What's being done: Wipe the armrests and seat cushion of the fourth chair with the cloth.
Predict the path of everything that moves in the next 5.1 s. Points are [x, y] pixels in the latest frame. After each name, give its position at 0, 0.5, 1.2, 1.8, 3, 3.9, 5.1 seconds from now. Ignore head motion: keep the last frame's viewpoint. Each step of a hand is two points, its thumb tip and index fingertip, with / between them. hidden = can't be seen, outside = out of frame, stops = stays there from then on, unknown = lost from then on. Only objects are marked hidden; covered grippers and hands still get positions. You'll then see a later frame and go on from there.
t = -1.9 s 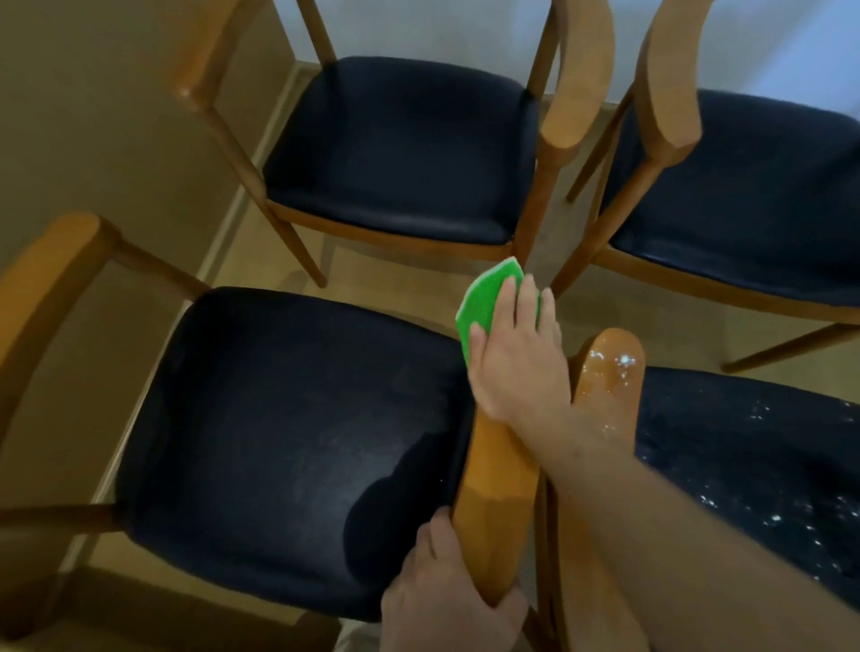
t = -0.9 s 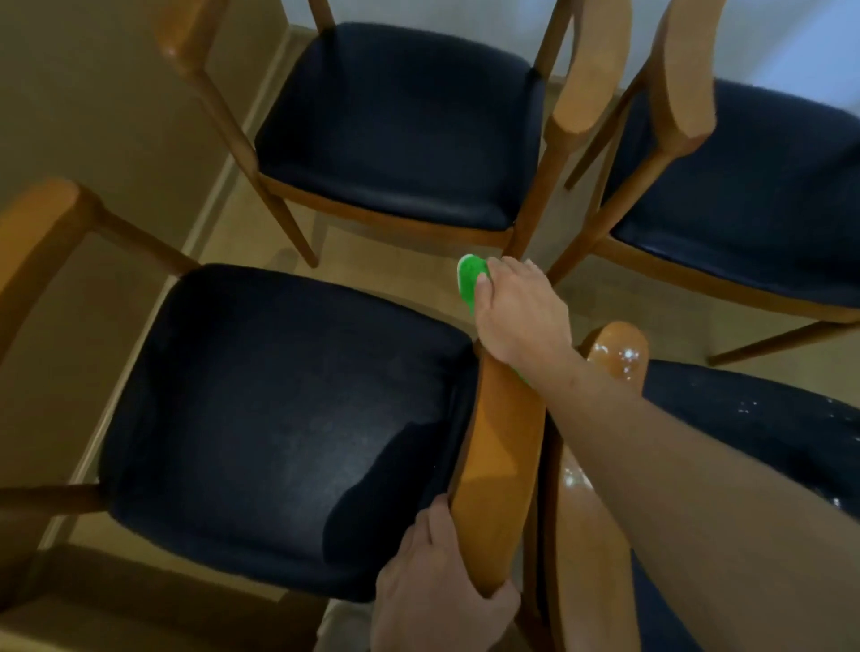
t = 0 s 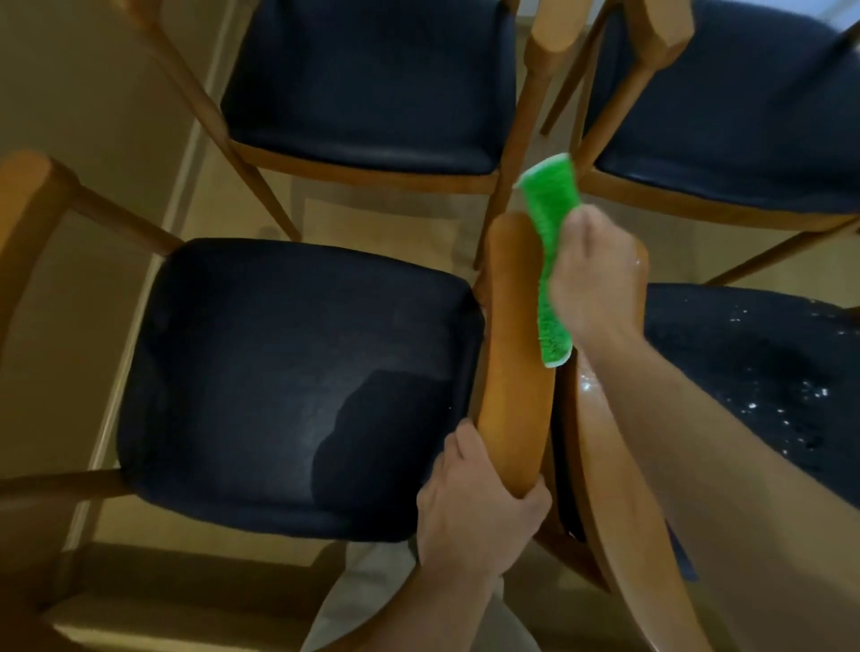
green cloth with white trim: [552, 255] [590, 436] [604, 288] [602, 235] [606, 424] [606, 347] [624, 407]
right hand: [573, 209]/[544, 231] [589, 456]/[584, 431] [596, 318]/[610, 269] [601, 231]/[606, 206] [598, 471]/[606, 409] [594, 381]/[612, 330] [632, 440]/[635, 394]

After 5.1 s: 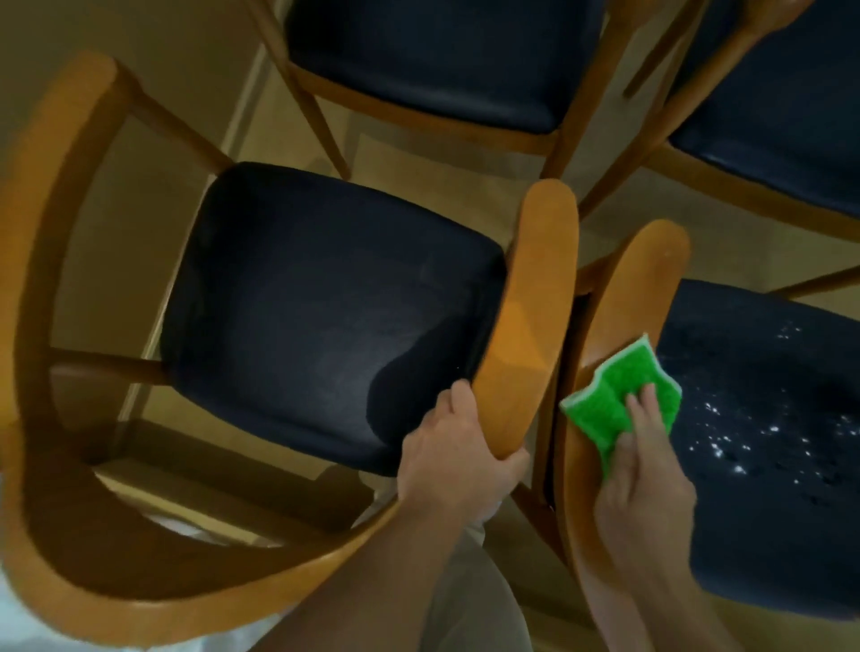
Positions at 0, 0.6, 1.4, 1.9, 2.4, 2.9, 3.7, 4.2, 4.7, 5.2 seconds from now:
green cloth with white trim: [621, 401] [505, 382] [609, 426] [630, 409] [645, 346] [650, 298] [620, 434] [637, 320] [634, 396] [590, 486]
left hand: [530, 443]/[474, 387] [486, 476]/[483, 417] [635, 317]/[650, 280] [690, 319]/[656, 231] [678, 294]/[649, 224] [674, 290]/[645, 222] [672, 289]/[647, 220] [679, 287]/[651, 217] [682, 286]/[657, 215] [687, 289]/[665, 217]
right hand: [620, 433]/[636, 390] [470, 400]/[475, 352] [553, 453]/[593, 398] [667, 388]/[632, 413] [602, 348]/[630, 312] [602, 290]/[603, 268] [581, 457]/[579, 411] [590, 324]/[607, 290] [596, 401]/[603, 364] [561, 511]/[550, 465]

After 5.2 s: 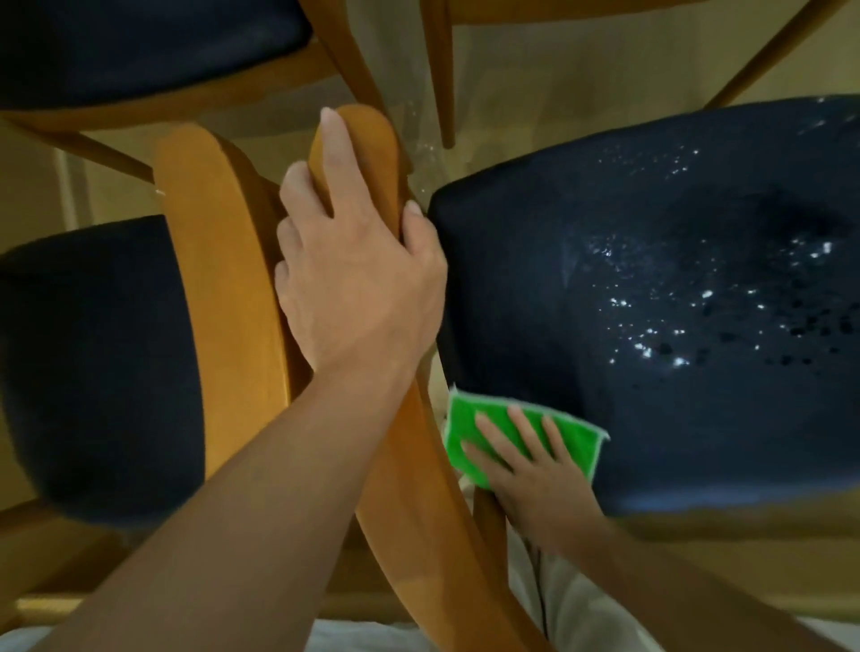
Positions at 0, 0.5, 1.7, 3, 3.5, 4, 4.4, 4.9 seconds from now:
green cloth with white trim: [521, 444] [496, 253] [570, 405] [615, 366] [644, 171] [607, 210] [586, 320] [577, 186]
left hand: [417, 195]/[318, 105] [415, 191]/[317, 101] [586, 229]/[557, 154] [519, 403]/[490, 253] [518, 403]/[491, 256] [517, 403]/[488, 257] [519, 402]/[485, 262] [519, 404]/[491, 257]
right hand: [497, 485]/[469, 438] [431, 273]/[443, 219] [528, 420]/[515, 378] [577, 386]/[581, 332] [607, 150]/[627, 111] [564, 223]/[575, 177] [541, 340]/[553, 290] [532, 189]/[539, 145]

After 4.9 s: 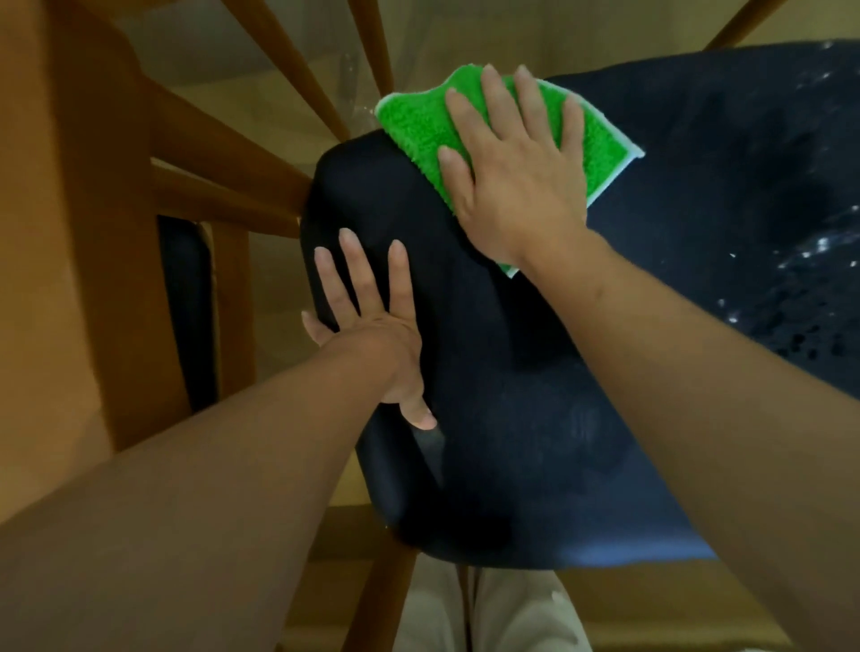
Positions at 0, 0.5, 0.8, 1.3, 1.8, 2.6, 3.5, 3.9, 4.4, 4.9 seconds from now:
green cloth with white trim: [508, 151] [540, 321] [523, 335] [547, 319] [541, 315] [511, 456] [769, 215] [536, 420] [529, 444] [538, 434]
left hand: [428, 440]/[387, 245] [431, 436]/[379, 244] [419, 345]/[394, 233] [427, 441]/[386, 245] [429, 439]/[385, 245] [428, 437]/[388, 247] [429, 442]/[389, 247] [430, 443]/[387, 244] [435, 445]/[389, 245] [446, 444]/[392, 245]
right hand: [445, 152]/[460, 92] [511, 358]/[513, 351] [589, 318]/[580, 339] [546, 332]/[556, 314] [502, 316]/[526, 260] [467, 470]/[467, 407] [719, 196]/[767, 122] [505, 439]/[488, 364] [492, 470]/[486, 391] [490, 464]/[508, 374]

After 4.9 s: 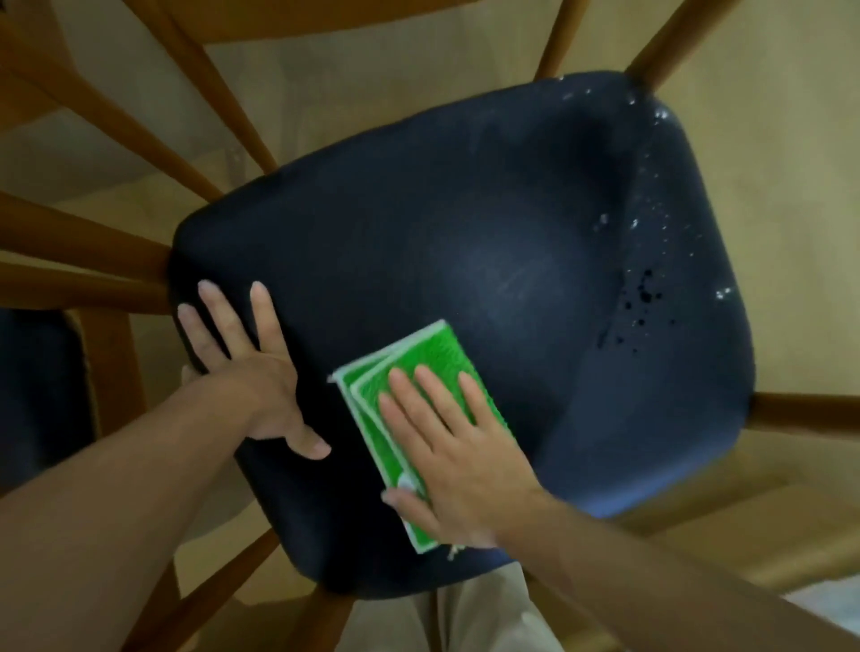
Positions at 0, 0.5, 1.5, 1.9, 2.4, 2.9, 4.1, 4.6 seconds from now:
green cloth with white trim: [427, 433] [536, 361] [622, 339] [711, 338] [538, 404] [375, 470] [527, 345] [501, 171]
left hand: [336, 463]/[237, 284] [464, 367]/[402, 200] [471, 369]/[416, 187] [474, 374]/[426, 185] [483, 369]/[428, 183] [474, 373]/[422, 195] [459, 374]/[419, 191] [459, 372]/[409, 204]
right hand: [388, 474]/[388, 384] [489, 369]/[532, 299] [581, 333]/[640, 314] [694, 326]/[746, 307] [509, 408]/[554, 355] [333, 518]/[375, 447] [516, 371]/[522, 327] [478, 188]/[489, 120]

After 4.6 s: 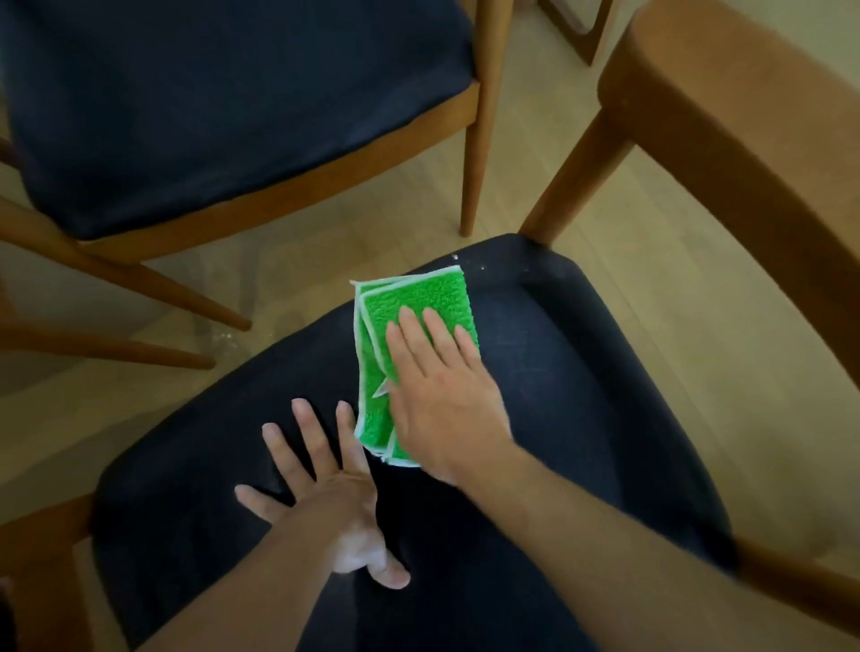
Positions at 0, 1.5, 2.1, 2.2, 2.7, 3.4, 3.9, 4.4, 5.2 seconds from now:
green cloth with white trim: [414, 363] [532, 294] [561, 301] [558, 296] [488, 342] [375, 344] [381, 499] outside outside
left hand: [401, 598]/[327, 414] [403, 590]/[333, 409] [403, 591]/[330, 410] [406, 590]/[330, 410] [300, 525]/[249, 423] [94, 505]/[97, 485] [123, 510]/[111, 491] outside unknown
right hand: [393, 384]/[392, 318] [525, 291]/[551, 249] [569, 270]/[589, 263] [570, 283]/[596, 266] [457, 342]/[497, 290] [341, 334]/[354, 286] [366, 554]/[368, 464] outside outside

